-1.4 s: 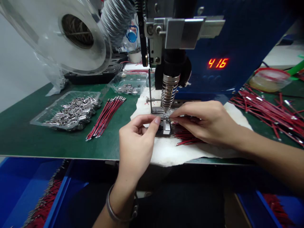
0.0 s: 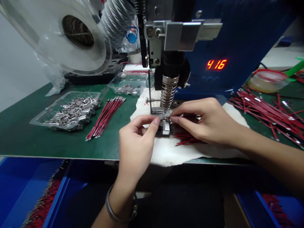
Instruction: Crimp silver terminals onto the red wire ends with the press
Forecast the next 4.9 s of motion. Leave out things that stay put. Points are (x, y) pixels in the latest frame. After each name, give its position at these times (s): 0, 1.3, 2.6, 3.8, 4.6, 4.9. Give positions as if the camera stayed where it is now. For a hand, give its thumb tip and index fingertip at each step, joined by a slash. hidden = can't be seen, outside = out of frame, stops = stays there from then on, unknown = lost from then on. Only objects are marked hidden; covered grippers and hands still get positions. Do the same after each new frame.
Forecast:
right hand: (175, 120)/(169, 121) (176, 121)/(169, 123) (178, 121)/(171, 122) (175, 120)/(169, 120) (178, 122)/(172, 121) (182, 121)/(173, 121)

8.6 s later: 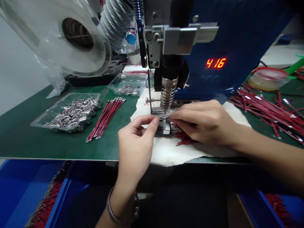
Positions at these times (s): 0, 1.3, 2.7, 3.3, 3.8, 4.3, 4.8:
red wire: (171, 118) (184, 120) (186, 121) (183, 119) (187, 116) (189, 126) (194, 158)
silver terminal: (162, 119) (164, 120) (165, 120) (164, 117) (170, 112) (179, 118) (170, 115)
left hand: (159, 119)/(158, 120) (156, 117)/(156, 121) (157, 116)/(156, 123) (156, 117)/(157, 122) (159, 121)/(161, 126) (201, 141)/(203, 144) (189, 143)/(188, 149)
right hand: (177, 122)/(172, 123) (180, 123)/(176, 123) (180, 123)/(176, 123) (180, 121)/(175, 120) (183, 118)/(179, 118) (191, 128)/(193, 136) (179, 129)/(179, 135)

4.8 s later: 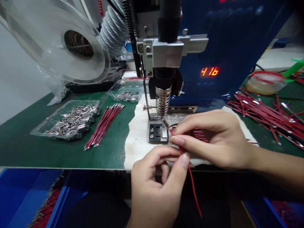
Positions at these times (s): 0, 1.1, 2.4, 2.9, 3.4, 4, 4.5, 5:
red wire: (190, 170) (108, 146) hidden hidden hidden hidden hidden hidden
red wire: hidden (183, 126) (183, 126) (182, 126) (180, 126) (179, 126) (175, 120) (171, 126)
silver terminal: hidden hidden hidden (79, 110) (144, 121) (156, 122) (157, 122) (161, 126)
left hand: (186, 153)/(185, 159) (115, 123)/(108, 127) (90, 109)/(79, 119) (81, 108)/(75, 113) (142, 120)/(141, 119) (156, 121)/(155, 122) (156, 124)/(156, 123) (159, 125)/(159, 124)
right hand: (174, 140)/(175, 145) (188, 131)/(191, 131) (187, 133)/(185, 133) (186, 129)/(185, 127) (186, 133)/(181, 131) (184, 129)/(181, 129) (179, 123)/(173, 124) (173, 128)/(166, 127)

